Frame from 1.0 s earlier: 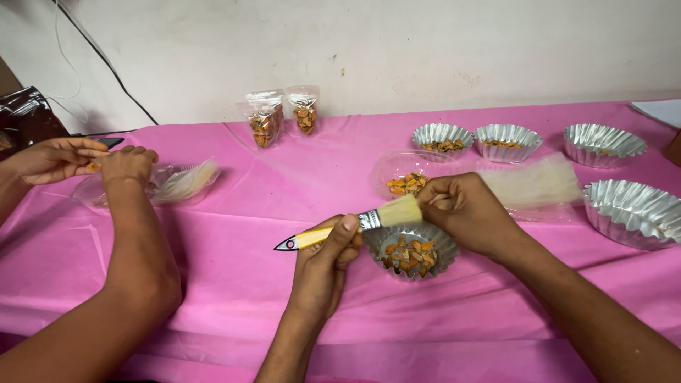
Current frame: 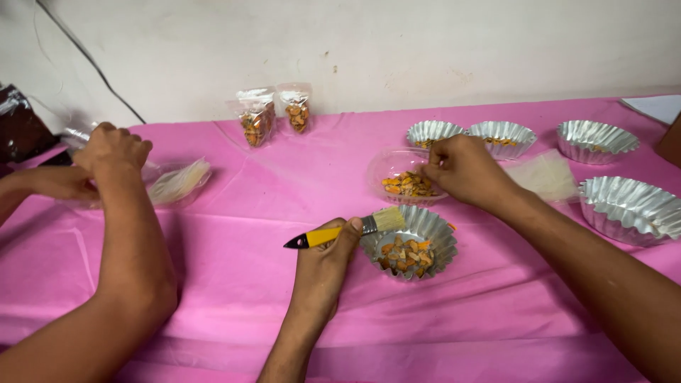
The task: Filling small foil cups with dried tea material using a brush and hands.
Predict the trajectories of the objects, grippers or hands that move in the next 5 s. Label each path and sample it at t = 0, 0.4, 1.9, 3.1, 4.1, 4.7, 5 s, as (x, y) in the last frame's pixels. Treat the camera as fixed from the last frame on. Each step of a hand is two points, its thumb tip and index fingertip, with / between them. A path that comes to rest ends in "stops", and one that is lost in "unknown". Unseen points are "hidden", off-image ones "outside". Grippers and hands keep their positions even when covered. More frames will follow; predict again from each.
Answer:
small orange dried tea piece: hidden hidden hidden hidden (416, 219) (414, 201) (419, 196)
left hand: (357, 218)/(341, 251) (350, 218)/(351, 248) (364, 219)/(350, 254) (352, 216)/(355, 244) (347, 220)/(339, 255) (362, 221)/(346, 255) (366, 225)/(348, 261)
right hand: (419, 170)/(438, 181) (417, 269)/(398, 246) (416, 192)/(415, 194) (419, 246)/(402, 239) (413, 218)/(416, 214) (419, 199)/(421, 195) (427, 195)/(430, 183)

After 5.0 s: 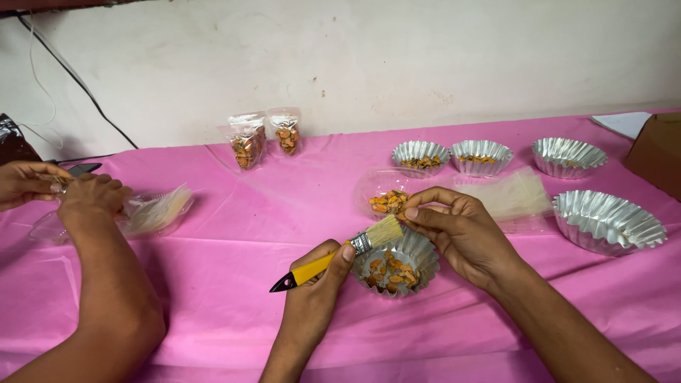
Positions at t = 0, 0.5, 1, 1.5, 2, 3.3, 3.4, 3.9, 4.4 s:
yellow-handled paintbrush: (337, 256) (350, 266) (344, 255) (329, 247) (328, 250) (345, 265) (342, 256) (329, 252) (328, 253)
left hand: (350, 246)/(334, 282) (363, 256)/(352, 282) (355, 244)/(342, 277) (341, 237)/(331, 271) (341, 237)/(329, 272) (359, 256)/(350, 285) (355, 249)/(348, 279) (343, 241)/(330, 277) (342, 243)/(324, 278)
right hand: (409, 214)/(411, 203) (405, 221)/(405, 222) (404, 223)/(401, 227) (404, 185)/(402, 188) (407, 271)/(408, 278) (405, 227)/(401, 238) (403, 227)/(400, 234) (398, 227)/(401, 223) (398, 225)/(396, 223)

